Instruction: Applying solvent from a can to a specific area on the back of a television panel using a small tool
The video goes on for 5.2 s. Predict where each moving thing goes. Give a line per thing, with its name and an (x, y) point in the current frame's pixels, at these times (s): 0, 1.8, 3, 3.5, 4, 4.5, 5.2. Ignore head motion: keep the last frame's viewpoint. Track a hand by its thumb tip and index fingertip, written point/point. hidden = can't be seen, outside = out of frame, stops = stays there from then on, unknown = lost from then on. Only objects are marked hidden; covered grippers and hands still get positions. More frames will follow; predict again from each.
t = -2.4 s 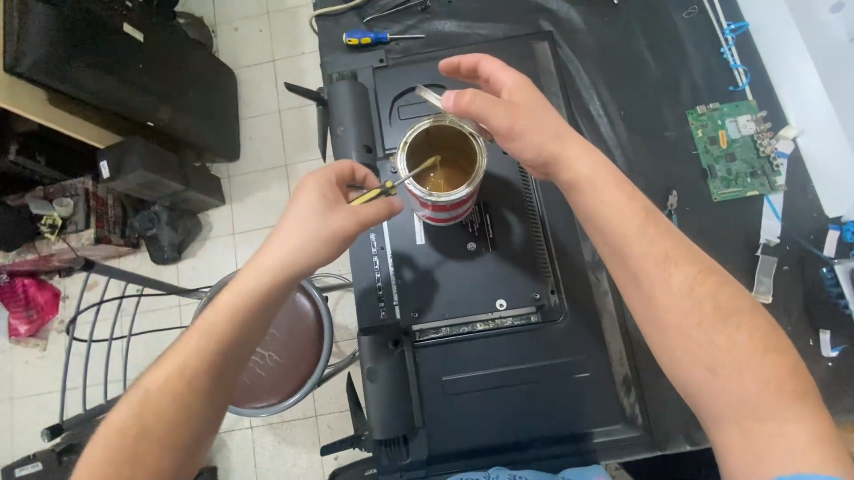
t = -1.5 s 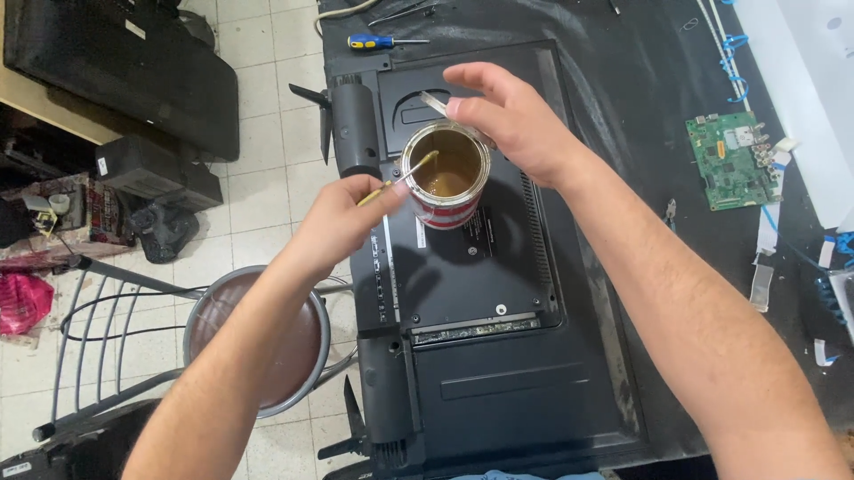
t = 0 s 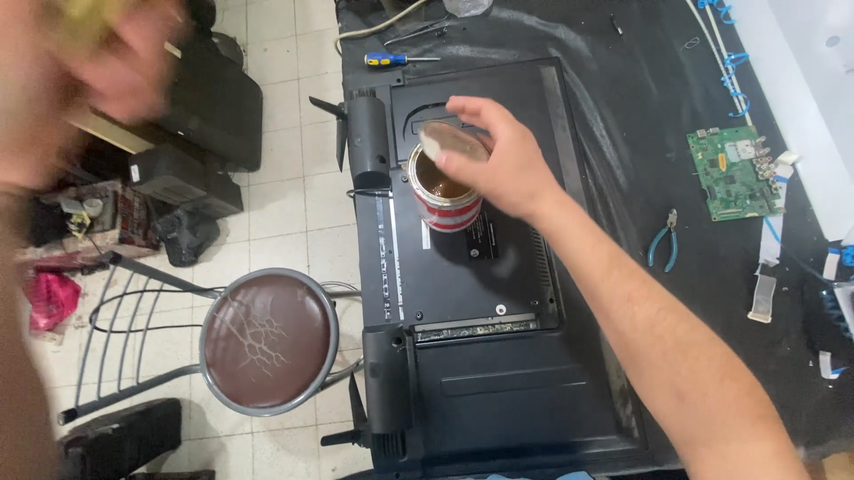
small yellow-handled screwdriver: (83, 20) (300, 217) (444, 376) (442, 378) (450, 370) (457, 367) (457, 363)
round metal can lid: (454, 143) (385, 159) hidden hidden hidden hidden hidden
left hand: outside/(139, 35) (297, 215)/(297, 251) (449, 386)/(443, 386) (452, 387)/(440, 391) (446, 378)/(460, 384) (455, 373)/(466, 390) (456, 370)/(459, 371)
right hand: (440, 160)/(449, 109) (716, 393)/(736, 377) (731, 434)/(739, 413) (720, 423)/(728, 400) (721, 427)/(728, 402) (719, 429)/(728, 403) (713, 421)/(718, 395)

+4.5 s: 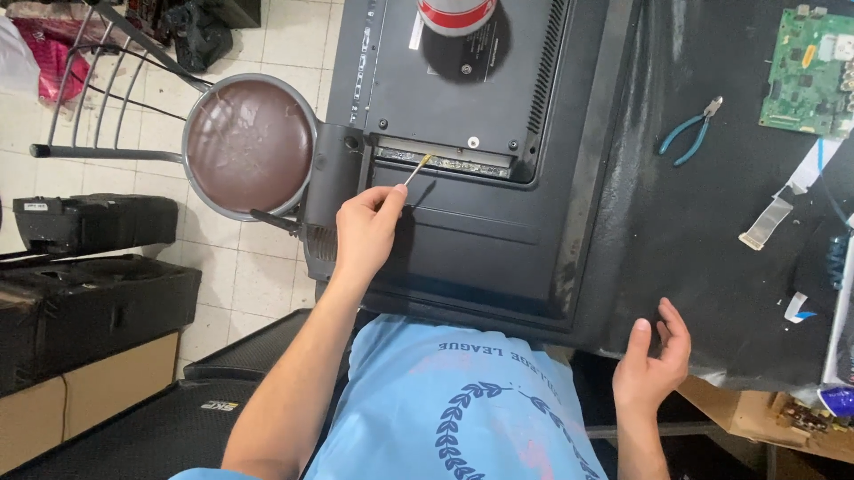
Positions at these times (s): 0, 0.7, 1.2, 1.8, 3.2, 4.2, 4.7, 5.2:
small yellow-handled screwdriver: (404, 184) (409, 188) (396, 187) (399, 184) (348, 171) (395, 186) (390, 185) (383, 182)
left hand: (400, 188)/(408, 211) (405, 191)/(411, 200) (398, 192)/(382, 180) (403, 192)/(394, 190) (351, 177)/(339, 168) (382, 212)/(391, 191) (381, 202)/(392, 186) (380, 202)/(386, 180)

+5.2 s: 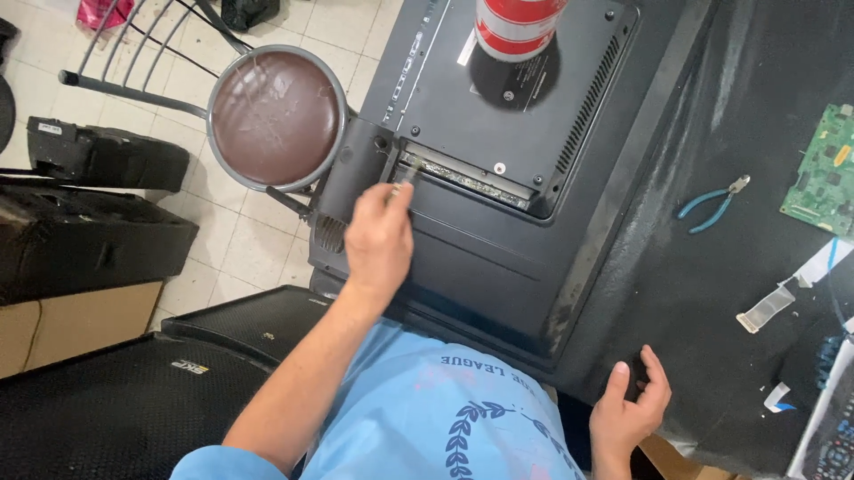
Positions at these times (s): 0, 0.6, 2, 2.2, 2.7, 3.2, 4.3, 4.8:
small yellow-handled screwdriver: (402, 187) (401, 183) (391, 184) (373, 162) (402, 198) (398, 185) (396, 182) (438, 208)
left hand: (395, 205)/(405, 185) (392, 211)/(404, 186) (396, 194)/(399, 194) (369, 176)/(384, 178) (408, 209)/(393, 205) (399, 189)/(393, 187) (397, 189)/(387, 187) (442, 213)/(431, 210)

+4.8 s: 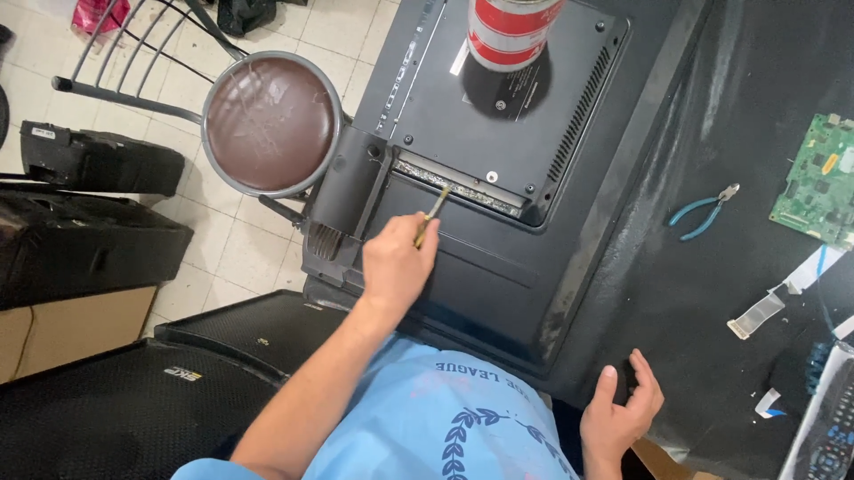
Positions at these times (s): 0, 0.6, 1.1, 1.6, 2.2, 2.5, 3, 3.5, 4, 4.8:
small yellow-handled screwdriver: (431, 217) (419, 212) (408, 206) (392, 200) (450, 224) (399, 206) (412, 207) (406, 186) (397, 203) (409, 205)
left hand: (434, 223)/(423, 219) (424, 215)/(414, 212) (411, 212)/(400, 209) (396, 207)/(387, 206) (454, 231)/(444, 227) (402, 210)/(401, 220) (411, 214)/(413, 222) (396, 186)/(404, 207) (399, 211)/(387, 205) (407, 208)/(411, 218)

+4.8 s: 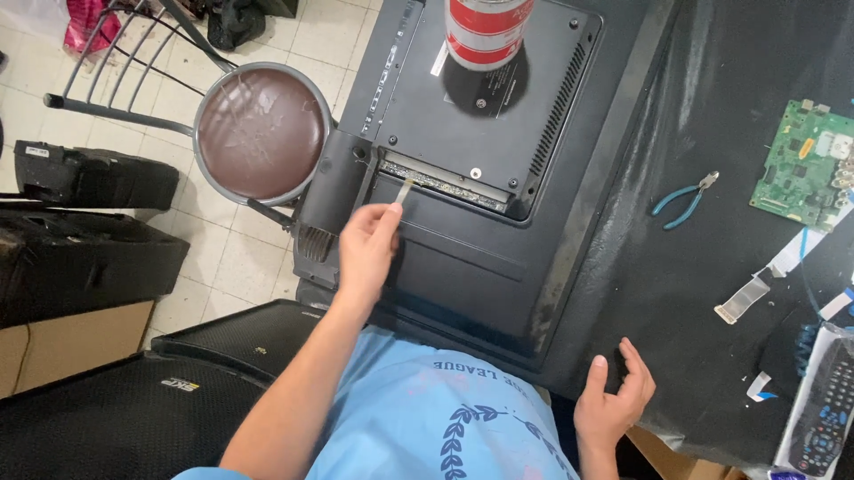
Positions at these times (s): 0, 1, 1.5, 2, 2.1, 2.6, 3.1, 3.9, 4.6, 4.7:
small yellow-handled screwdriver: (398, 204) (430, 213) (405, 213) (416, 213) (429, 215) (450, 221) (432, 219) (425, 218) (448, 225) (463, 232)
left hand: (396, 207)/(400, 217) (433, 218)/(425, 222) (407, 221)/(401, 221) (419, 219)/(407, 221) (431, 223)/(421, 225) (451, 227)/(452, 229) (436, 226)/(429, 227) (424, 225)/(427, 229) (451, 233)/(446, 228) (466, 240)/(461, 233)

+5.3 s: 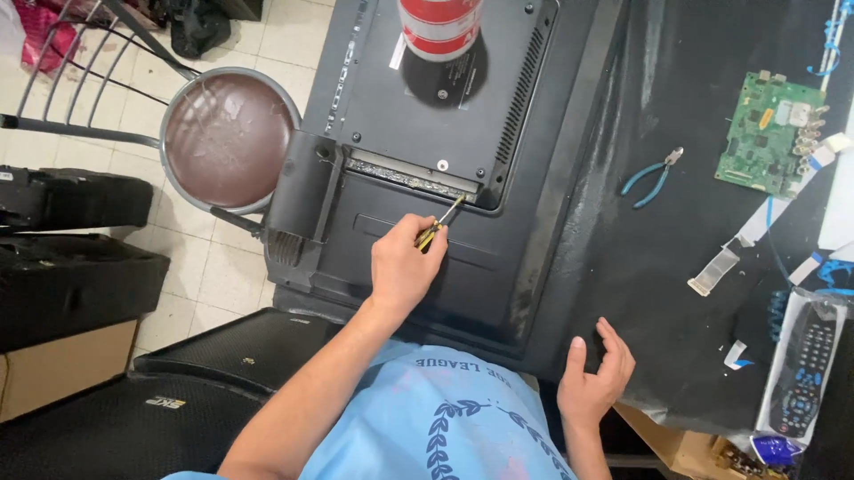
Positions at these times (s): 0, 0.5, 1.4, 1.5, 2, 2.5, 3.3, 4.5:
small yellow-handled screwdriver: (440, 223) (435, 195) (436, 201) (430, 197) (435, 209) (431, 204) (425, 211) (420, 219)
left hand: (441, 231)/(431, 228) (422, 196)/(428, 190) (427, 203)/(431, 197) (421, 200)/(423, 193) (426, 213)/(429, 208) (421, 195)/(406, 215) (420, 221)/(409, 218) (421, 226)/(415, 225)
right hand: (580, 340)/(598, 324) (580, 339)/(599, 324) (580, 337)/(601, 321) (580, 337)/(601, 321) (580, 337)/(600, 321) (579, 338)/(600, 321) (579, 337)/(600, 320) (598, 284)/(621, 264)

